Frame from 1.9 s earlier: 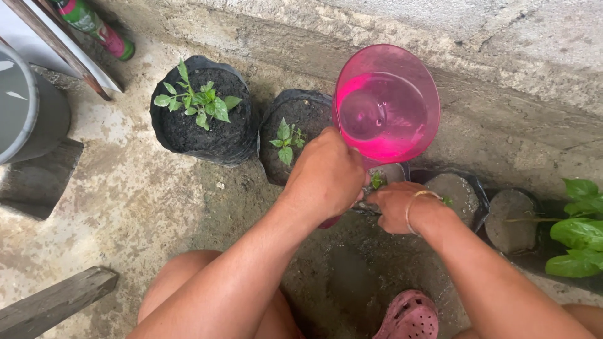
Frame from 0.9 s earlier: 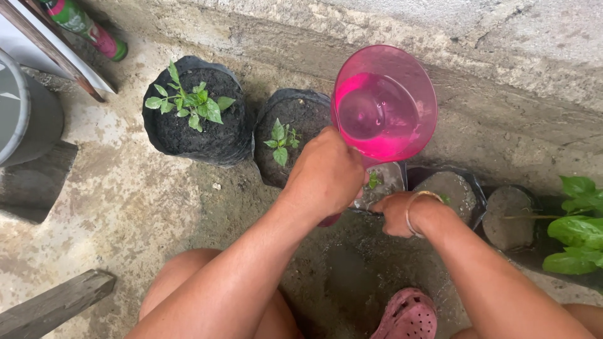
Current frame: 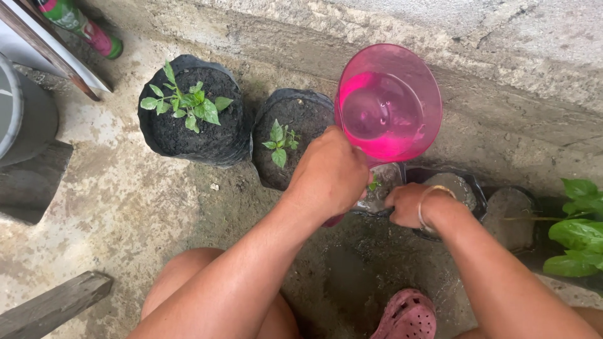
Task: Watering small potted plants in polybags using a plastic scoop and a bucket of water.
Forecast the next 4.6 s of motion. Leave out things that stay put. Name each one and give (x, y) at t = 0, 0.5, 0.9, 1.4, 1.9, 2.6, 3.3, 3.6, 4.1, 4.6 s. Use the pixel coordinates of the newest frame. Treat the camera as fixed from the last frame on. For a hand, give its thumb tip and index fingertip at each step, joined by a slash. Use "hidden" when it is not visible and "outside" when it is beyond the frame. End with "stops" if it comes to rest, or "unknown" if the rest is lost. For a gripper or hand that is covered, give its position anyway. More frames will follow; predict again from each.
translucent pink plastic water scoop: (387, 107) (383, 106) (387, 107) (384, 103) (381, 104) (371, 102) (360, 101) (362, 102) (365, 103) (370, 107)
left hand: (363, 157)/(360, 176) (364, 165)/(356, 177) (364, 162)/(356, 173) (359, 159)/(362, 174) (352, 150)/(358, 167) (343, 150)/(348, 172) (337, 143)/(343, 162) (338, 146)/(343, 165) (340, 151)/(342, 172) (336, 153)/(321, 148)
right hand: (398, 218)/(387, 206) (404, 212)/(398, 201) (386, 204)/(402, 210) (389, 184)/(378, 175) (383, 184)/(377, 174) (357, 176)/(372, 185) (357, 191)/(354, 184) (349, 197)/(346, 192) (369, 180)/(357, 169) (379, 156)/(375, 158)

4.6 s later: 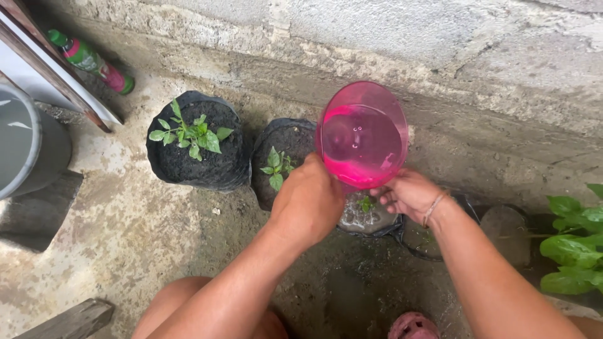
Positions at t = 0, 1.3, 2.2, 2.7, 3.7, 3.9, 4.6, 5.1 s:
translucent pink plastic water scoop: (362, 137) (378, 136) (377, 133) (377, 135) (370, 129) (370, 131) (375, 128) (321, 108)
left hand: (331, 179)/(317, 175) (346, 182)/(328, 171) (345, 178)/(329, 169) (346, 182)/(330, 171) (346, 179)/(326, 167) (338, 176)/(323, 167) (349, 178)/(328, 165) (294, 148)/(292, 155)
right hand: (375, 180)/(371, 182) (387, 149)/(381, 150) (396, 151)/(393, 150) (381, 154)/(369, 156) (391, 158)/(391, 163) (390, 154)/(386, 154) (377, 154)/(374, 150) (351, 144)/(349, 161)

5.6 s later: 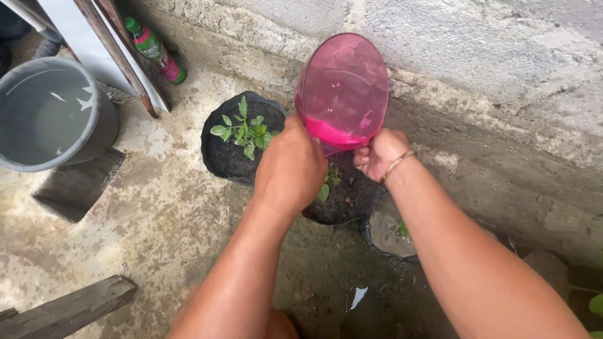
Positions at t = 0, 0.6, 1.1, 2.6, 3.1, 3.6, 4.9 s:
translucent pink plastic water scoop: (342, 94) (343, 95) (356, 93) (343, 85) (320, 85) (287, 91) (293, 112)
left hand: (313, 139)/(297, 130) (316, 141)/(299, 134) (321, 140)/(307, 132) (310, 137)/(291, 122) (289, 135)/(271, 124) (257, 145)/(238, 134) (212, 197)/(219, 137)
right hand: (364, 128)/(362, 131) (351, 119)/(353, 117) (361, 116)/(355, 111) (348, 111)/(344, 109) (331, 114)/(336, 115) (309, 106)/(302, 100) (303, 145)/(295, 137)

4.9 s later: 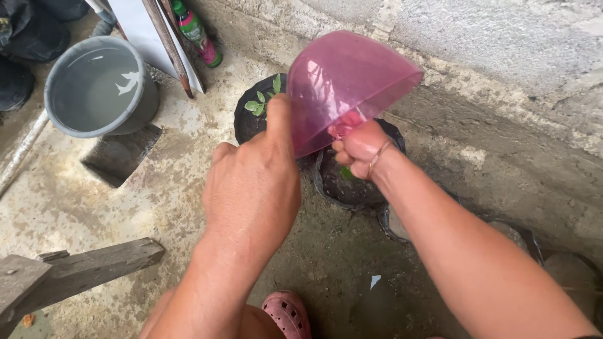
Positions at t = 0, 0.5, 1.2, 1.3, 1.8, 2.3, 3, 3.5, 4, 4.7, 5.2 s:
translucent pink plastic water scoop: (347, 89) (359, 77) (368, 73) (370, 76) (380, 107) (378, 105) outside hidden hidden hidden hidden
left hand: (263, 162)/(275, 107) (296, 164)/(290, 97) (318, 163)/(309, 101) (319, 167)/(314, 102) (503, 287)/(493, 245) unknown
right hand: (340, 130)/(333, 121) (387, 116)/(374, 123) (378, 101)/(374, 93) (386, 94)/(382, 88) (390, 93)/(384, 87) (388, 79)/(379, 82) (331, 16)/(316, 16) outside unknown

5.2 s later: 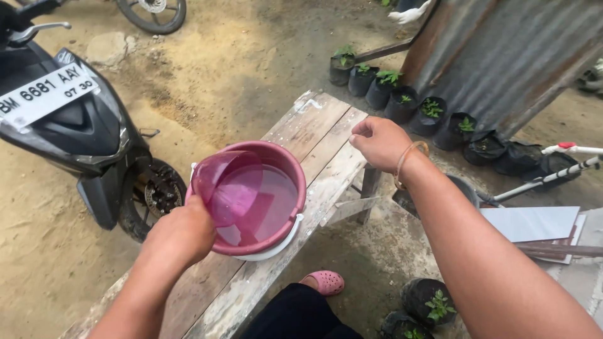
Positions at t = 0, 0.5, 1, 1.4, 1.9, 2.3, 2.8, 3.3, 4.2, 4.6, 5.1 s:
translucent pink plastic water scoop: (229, 189) (233, 199) (237, 208) (235, 215) (235, 205) (306, 207) (439, 295) outside outside outside outside
left hand: (202, 216)/(194, 210) (218, 221)/(213, 215) (214, 237)/(213, 232) (217, 217)/(205, 223) (206, 214)/(196, 241) (267, 208)/(256, 235) (406, 273)/(385, 288) outside outside outside outside
right hand: (351, 141)/(355, 135) (360, 167)/(364, 164) (368, 177)/(372, 174) (377, 179)/(381, 176) (409, 210)/(412, 205) (433, 248)/(434, 245) outside outside outside outside outside

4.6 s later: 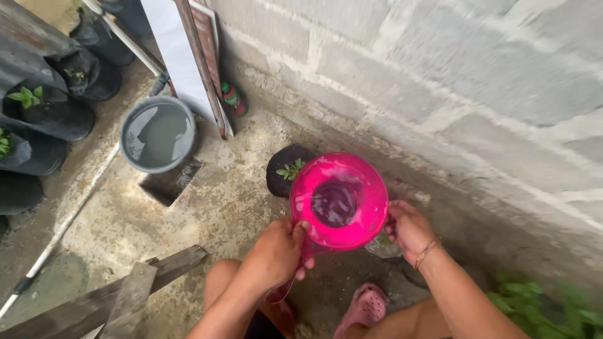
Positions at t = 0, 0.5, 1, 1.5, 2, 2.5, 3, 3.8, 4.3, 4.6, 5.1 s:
translucent pink plastic water scoop: (336, 203) (333, 191) (345, 181) (351, 177) (354, 169) (354, 175) (348, 176) (343, 185) (342, 183) (347, 181) (349, 180)
left hand: (305, 222)/(310, 232) (311, 203)/(314, 214) (325, 191)/(327, 204) (334, 185)/(334, 201) (337, 181)/(340, 194) (336, 184)/(337, 193) (329, 185)/(331, 198) (323, 190)/(323, 202) (321, 187)/(319, 204) (325, 188)/(326, 201) (326, 189)/(329, 201)
right hand: (388, 207)/(385, 211) (367, 189)/(361, 189) (362, 181)/(356, 181) (359, 177)/(351, 179) (362, 178)/(359, 180) (355, 180)/(351, 183) (353, 175)/(353, 175) (360, 181)/(355, 175) (354, 180)/(351, 178) (353, 182)/(350, 177) (353, 194)/(345, 187)

